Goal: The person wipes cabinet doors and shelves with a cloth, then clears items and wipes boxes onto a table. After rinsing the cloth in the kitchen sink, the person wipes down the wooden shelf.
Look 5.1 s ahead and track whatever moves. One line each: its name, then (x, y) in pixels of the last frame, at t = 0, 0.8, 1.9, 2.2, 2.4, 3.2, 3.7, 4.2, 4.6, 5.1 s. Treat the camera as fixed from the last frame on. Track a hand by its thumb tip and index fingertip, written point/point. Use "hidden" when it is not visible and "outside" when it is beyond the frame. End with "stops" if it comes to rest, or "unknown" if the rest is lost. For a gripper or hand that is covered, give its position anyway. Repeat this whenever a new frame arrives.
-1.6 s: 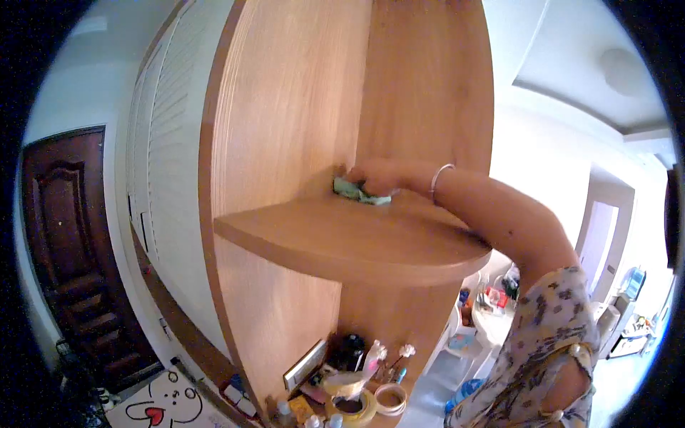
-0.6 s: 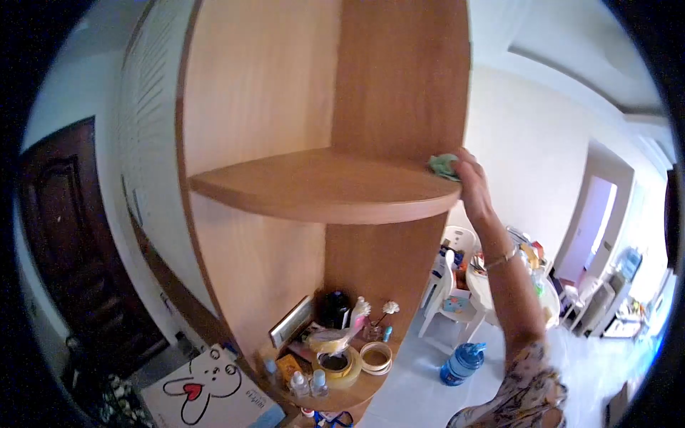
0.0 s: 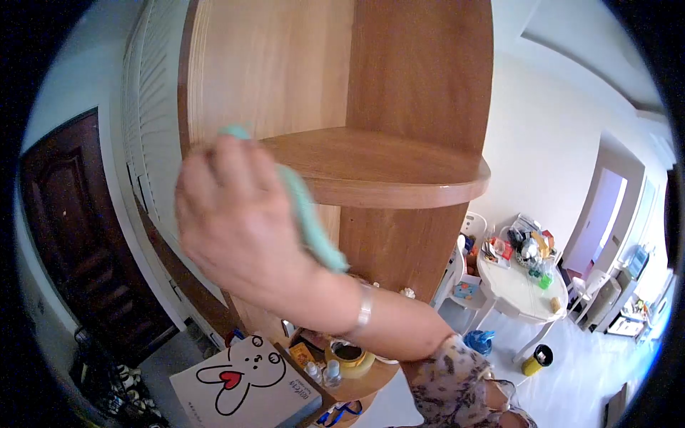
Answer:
green cleaning cloth: (305, 214) (496, 140) hidden hidden hidden outside outside (537, 389) (536, 352) (556, 330)
white and blue rabbit box: (244, 385) (271, 387) (185, 412) (176, 427) outside outside outside (516, 375) (522, 335) (544, 315)
brown cardboard box with black square: (310, 391) outside (272, 422) outside outside outside outside (505, 399) (512, 358) (534, 333)
left hand: outside/(205, 415) outside/(215, 405) outside unknown
right hand: (205, 210)/(210, 182) (487, 146)/(499, 126) (413, 232)/(437, 205) (415, 296)/(433, 273) (416, 362)/(430, 349) outside outside/(496, 418) (536, 379)/(533, 371) (538, 339)/(532, 342) (556, 320)/(551, 324)

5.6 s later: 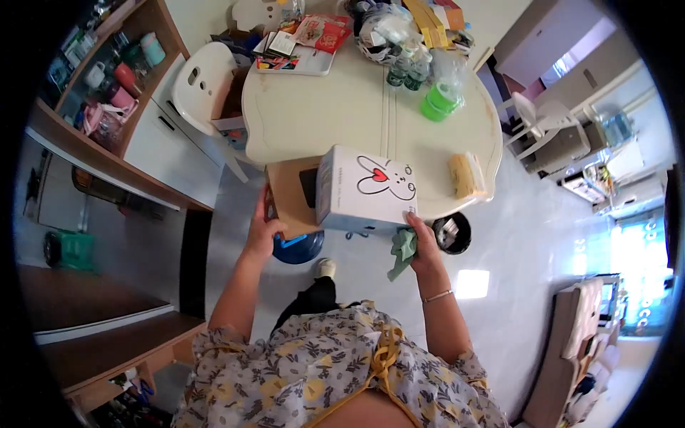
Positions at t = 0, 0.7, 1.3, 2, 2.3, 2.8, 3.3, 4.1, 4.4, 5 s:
green cleaning cloth: (402, 251) (434, 168) (423, 122) (415, 115) (391, 118) (427, 132) (434, 127) (310, 105) (266, 130) (311, 96)
white and blue rabbit box: (369, 190) (392, 145) (388, 142) (387, 145) (395, 147) (393, 148) (391, 138) (390, 128) stops
brown cardboard box with black square: (296, 195) (297, 127) (297, 130) (297, 130) (297, 130) (297, 130) (297, 130) (295, 127) (296, 133) (289, 126)
left hand: (282, 226)/(270, 185) (269, 142)/(258, 133) (389, 161)/(366, 127) (391, 159)/(361, 138) (389, 163)/(361, 141) (392, 154)/(368, 134) (391, 152)/(379, 150) (264, 147)/(248, 144) (264, 160)/(257, 158) (263, 152)/(252, 149)
right hand: (413, 215)/(403, 219) (432, 144)/(427, 149) (411, 134)/(408, 119) (398, 120)/(392, 106) (376, 130)/(366, 121) (434, 138)/(426, 134) (438, 140)/(444, 130) (321, 117)/(316, 100) (273, 143)/(259, 132) (322, 104)/(315, 94)

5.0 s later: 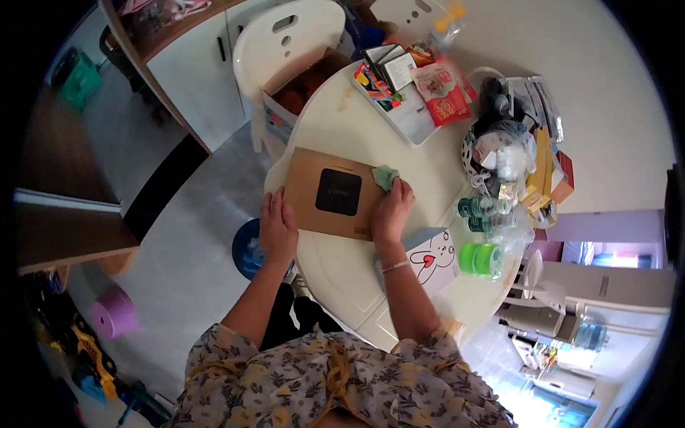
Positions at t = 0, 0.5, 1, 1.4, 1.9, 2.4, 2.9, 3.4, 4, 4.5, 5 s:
green cleaning cloth: (384, 178) (303, 160) (347, 163) (366, 178) (363, 210) (360, 219) (322, 287) (264, 296) (55, 172) (48, 141) hidden
brown cardboard box with black square: (336, 195) (338, 197) (332, 199) (327, 214) (285, 202) (233, 194) (342, 190) (350, 198) (350, 198) hidden hidden
left hand: (287, 206)/(278, 188) (290, 211)/(280, 191) (283, 206)/(274, 195) (296, 228)/(292, 228) (227, 244)/(236, 233) (185, 247)/(190, 230) (309, 220)/(305, 211) (233, 234)/(242, 227) (46, 185)/(57, 175) (43, 149)/(46, 146) unknown
right hand: (388, 198)/(391, 180) (309, 167)/(302, 149) (361, 168)/(360, 160) (376, 180)/(367, 179) (383, 231)/(378, 215) (356, 225)/(370, 209) (330, 298)/(321, 283) (267, 297)/(256, 281) (60, 157)/(54, 159) (49, 135)/(52, 131) unknown

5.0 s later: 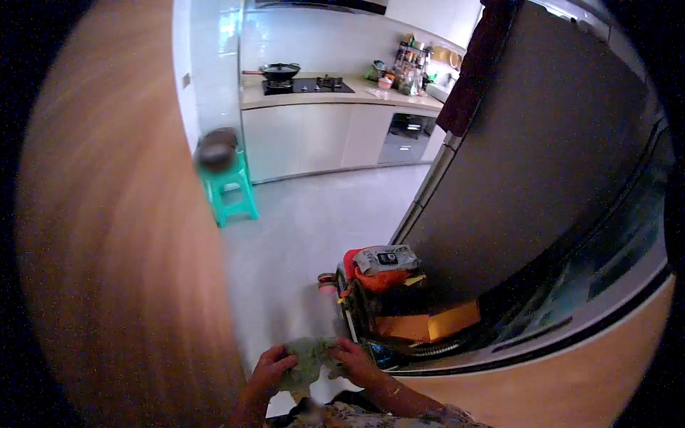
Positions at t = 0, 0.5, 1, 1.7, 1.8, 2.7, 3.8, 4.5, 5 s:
green cleaning cloth: (307, 361) (280, 216) (294, 142) (359, 110) (362, 110) (448, 109) (483, 123) (480, 105) (474, 95)
white plastic bin: hidden (441, 93) (441, 93) (441, 93) (441, 93) (441, 93) (445, 91) (451, 80) (453, 77)
left hand: (295, 359)/(299, 352) (269, 216)/(271, 216) (285, 133)/(287, 136) (354, 110)/(356, 113) (359, 109)/(360, 111) (439, 99)/(439, 103) (444, 94)/(444, 94) (454, 87)/(454, 86) (457, 88)/(457, 88)
right hand: (331, 356)/(326, 348) (297, 207)/(292, 208) (305, 145)/(304, 147) (367, 107)/(364, 109) (368, 107)/(366, 110) (452, 109)/(452, 110) (487, 122)/(484, 123) (481, 103)/(481, 103) (474, 95)/(472, 92)

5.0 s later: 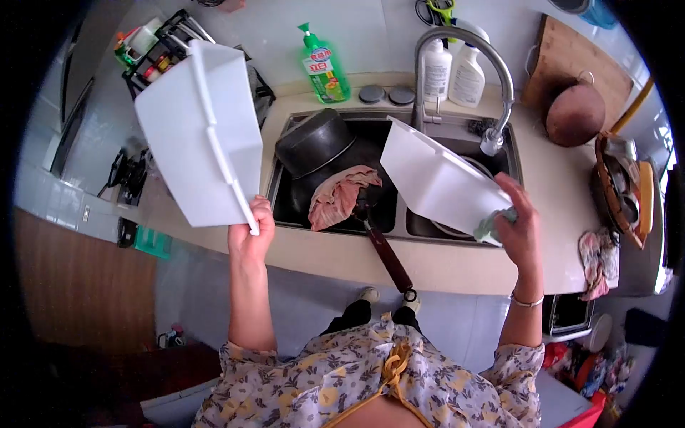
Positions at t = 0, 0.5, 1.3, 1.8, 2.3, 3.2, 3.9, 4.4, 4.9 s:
green cleaning cloth: (492, 224) (486, 232) (346, 174) (334, 140) (341, 125) (352, 163) (458, 209) (449, 219) (448, 188)
white plastic bin: (200, 134) (221, 150) (174, 157) (236, 147) (251, 131) (270, 134) (280, 143) stops
white plastic bin: (443, 182) (434, 178) (310, 137) (328, 96) (336, 95) (300, 221) (348, 122) stops
left hand: (246, 197)/(252, 200) (239, 229)/(242, 224) (200, 229)/(209, 227) (201, 205)/(217, 199) (211, 180)/(223, 175) (219, 176)/(225, 170) (202, 204)/(197, 202) (435, 170)/(430, 164) (433, 179)/(447, 186)
right hand: (507, 218)/(502, 182) (477, 187)/(479, 176) (368, 107)/(359, 111) (332, 99)/(327, 105) (324, 105)/(323, 109) (341, 143)/(342, 144) (467, 188)/(465, 188) (458, 202)/(458, 200) (447, 192)/(449, 181)

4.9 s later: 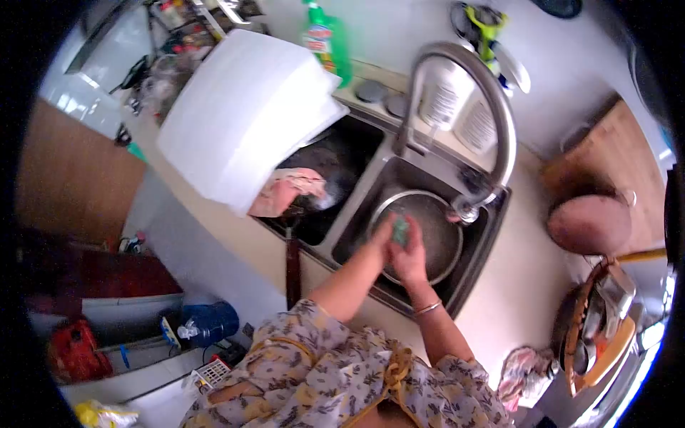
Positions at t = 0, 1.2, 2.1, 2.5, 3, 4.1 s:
left hand: (391, 212)/(406, 224) (394, 223)/(400, 232) (392, 221)/(400, 231) (394, 217)/(391, 217) (400, 229)/(401, 235) (395, 232)/(396, 220)
right hand: (391, 237)/(402, 224) (398, 224)/(399, 221) (392, 229)/(392, 229) (423, 220)/(424, 223) (414, 241)/(416, 227) (407, 227)/(414, 201)

